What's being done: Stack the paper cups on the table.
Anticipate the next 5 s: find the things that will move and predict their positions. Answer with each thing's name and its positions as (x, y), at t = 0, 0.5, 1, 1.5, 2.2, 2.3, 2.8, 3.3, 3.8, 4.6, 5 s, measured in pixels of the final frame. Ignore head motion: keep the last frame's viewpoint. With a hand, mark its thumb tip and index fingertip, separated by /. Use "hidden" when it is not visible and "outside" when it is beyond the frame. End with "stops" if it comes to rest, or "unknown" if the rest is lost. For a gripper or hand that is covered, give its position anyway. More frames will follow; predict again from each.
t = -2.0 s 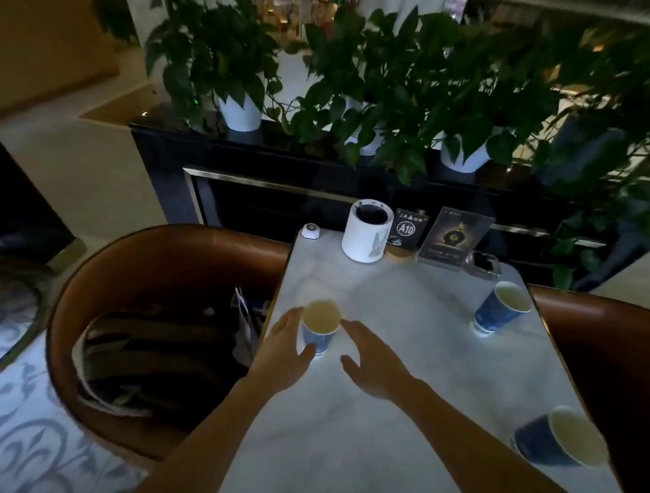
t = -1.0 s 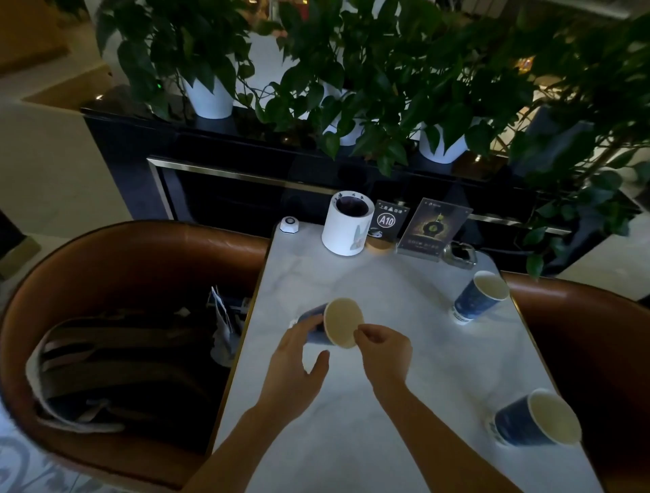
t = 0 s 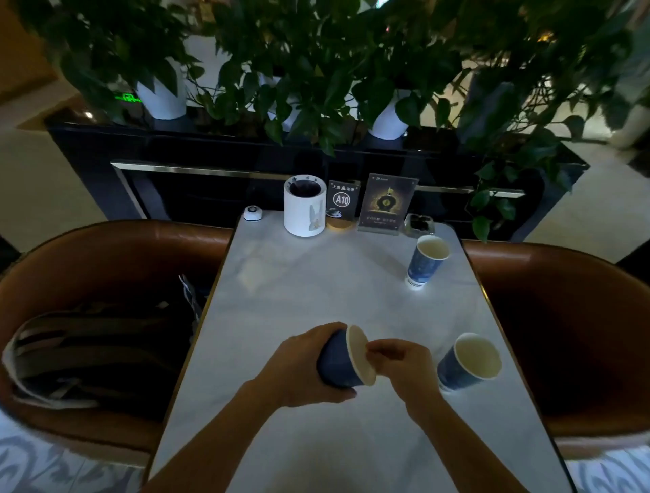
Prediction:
blue paper cup: (340, 358) (374, 357) (382, 356) (381, 366) (353, 390) (356, 393) (362, 397) (368, 405) (366, 402) (359, 372) (358, 338)
blue paper cup: (466, 364) (466, 364) (462, 362) (453, 358) (442, 326) (431, 326) (417, 343) (401, 365) (389, 372) (371, 347) (368, 327)
left hand: (359, 394)/(349, 324) (392, 393)/(376, 331) (400, 394)/(383, 333) (400, 404)/(385, 346) (382, 394)/(364, 362) (382, 393)/(369, 367) (389, 396)/(377, 365) (395, 410)/(386, 378) (395, 406)/(387, 374) (389, 375)/(376, 343) (381, 340)/(368, 315)
right hand: (368, 352)/(366, 347) (447, 361)/(449, 360) (468, 357)/(470, 358) (476, 363)/(476, 365) (499, 321)/(492, 322) (488, 316)/(482, 316) (462, 314)/(452, 322) (424, 339)/(414, 358) (403, 352)/(391, 373) (385, 333)/(393, 360) (406, 301)/(400, 313)

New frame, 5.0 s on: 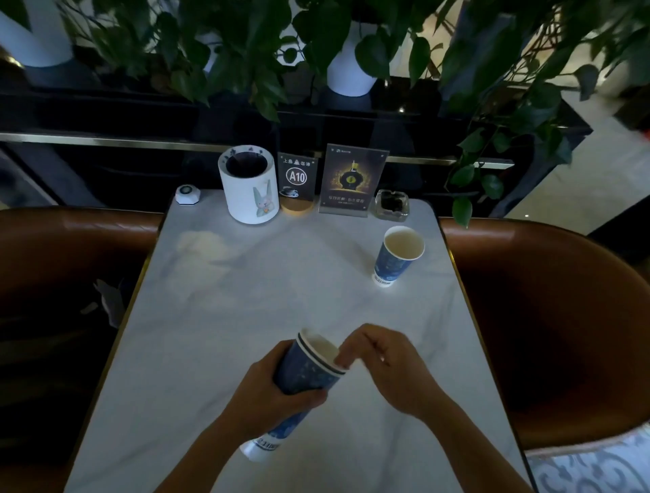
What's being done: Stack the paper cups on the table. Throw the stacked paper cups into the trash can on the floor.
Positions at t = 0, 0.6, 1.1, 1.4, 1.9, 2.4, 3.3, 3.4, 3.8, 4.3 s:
blue paper cup: (295, 391) (291, 372) (268, 406) (248, 451) outside outside outside outside outside outside
blue paper cup: (318, 355) (307, 339) (291, 364) (277, 400) (254, 448) (231, 458) outside outside outside outside
blue paper cup: (396, 255) (390, 255) (364, 290) (352, 328) (303, 395) (252, 435) (253, 476) (257, 486) outside outside
left hand: (323, 397)/(311, 352) (310, 373)/(300, 343) (292, 406)/(282, 370) (275, 450)/(268, 408) outside/(245, 457) outside/(225, 465) outside outside outside outside
right hand: (359, 338)/(349, 357) (395, 256)/(398, 248) (381, 281)/(386, 278) (384, 313)/(381, 318) (333, 379)/(322, 389) (249, 444)/(241, 457) outside outside outside outside

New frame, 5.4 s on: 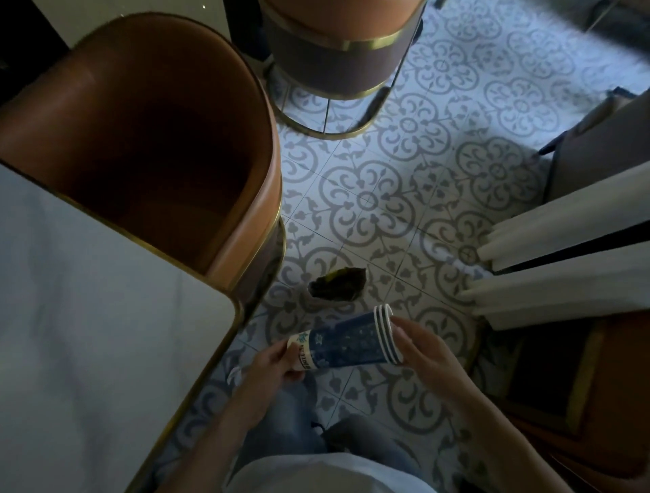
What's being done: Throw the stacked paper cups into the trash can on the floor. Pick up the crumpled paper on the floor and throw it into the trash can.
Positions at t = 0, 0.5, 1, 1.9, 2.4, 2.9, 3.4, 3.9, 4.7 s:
blue paper cup: (338, 343) (347, 291) (348, 280) (342, 282) (344, 280) (346, 283) (346, 283) hidden hidden
blue paper cup: (381, 334) (378, 281) (366, 274) (354, 278) (349, 278) (351, 280) (351, 280) hidden hidden
blue paper cup: (388, 333) (383, 279) (371, 272) (359, 275) (355, 276) (355, 278) (355, 278) hidden hidden
left hand: (298, 346)/(305, 345) (318, 293)/(323, 291) (330, 282)/(332, 279) (339, 283)/(337, 286) (340, 294)/(339, 295) (305, 323)/(307, 323) (257, 408)/(256, 409) (207, 474)/(208, 475) (199, 442)/(197, 440)
right hand: (391, 333)/(379, 323) (373, 282)/(372, 286) (368, 272)/(366, 275) (357, 276)/(353, 277) (360, 277)/(356, 277) (329, 302)/(328, 303) (285, 367)/(286, 369) (233, 433)/(235, 432) (229, 379)/(231, 376)

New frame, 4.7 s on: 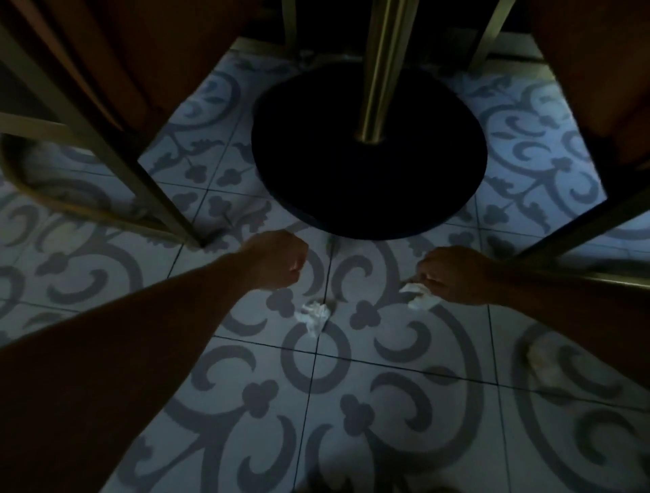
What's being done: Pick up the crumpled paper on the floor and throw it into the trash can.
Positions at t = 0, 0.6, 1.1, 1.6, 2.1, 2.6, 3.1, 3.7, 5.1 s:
crumpled white paper: (313, 316) (322, 318) (331, 309) (342, 292) (358, 297) (365, 301) (378, 293) (405, 272) (326, 217)
crumpled white paper: (418, 295) (424, 297) (419, 295) (410, 281) (392, 268) (381, 292) (390, 284) (413, 265) hidden
crumpled white paper: (545, 364) (545, 364) (545, 364) (545, 364) (545, 364) (545, 364) (545, 364) (545, 364) (435, 282)
left hand: (296, 271)/(298, 267) (317, 337)/(331, 300) (324, 313)/(337, 304) (354, 287)/(360, 286) (384, 257)/(386, 303) (394, 253)/(406, 299) (412, 254)/(421, 291) (430, 246)/(430, 275) (321, 206)/(319, 221)
right hand: (425, 281)/(426, 283) (447, 320)/(429, 312) (447, 315)/(414, 292) (456, 307)/(421, 282) (451, 304)/(411, 275) (434, 318)/(389, 301) (452, 311)/(400, 292) (541, 337)/(514, 302) (433, 285)/(447, 292)

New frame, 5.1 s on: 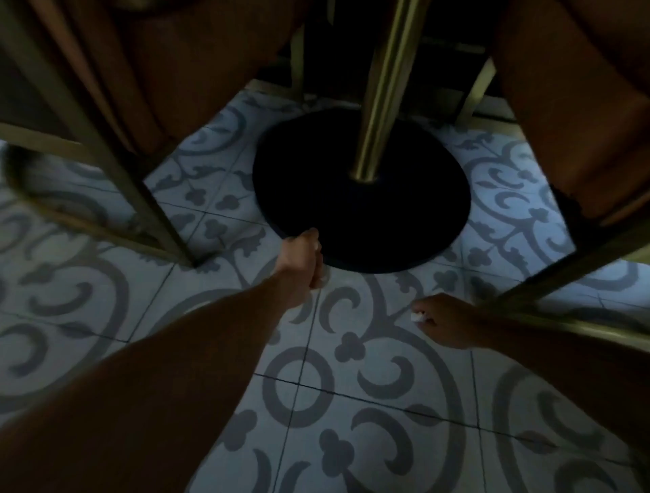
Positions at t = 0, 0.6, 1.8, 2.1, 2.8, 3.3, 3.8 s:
crumpled white paper: (318, 247) hidden hidden hidden hidden hidden outside
left hand: (314, 237)/(311, 250) (150, 403)/(119, 436) unknown
right hand: (417, 320)/(430, 328) (235, 325)/(248, 340) unknown

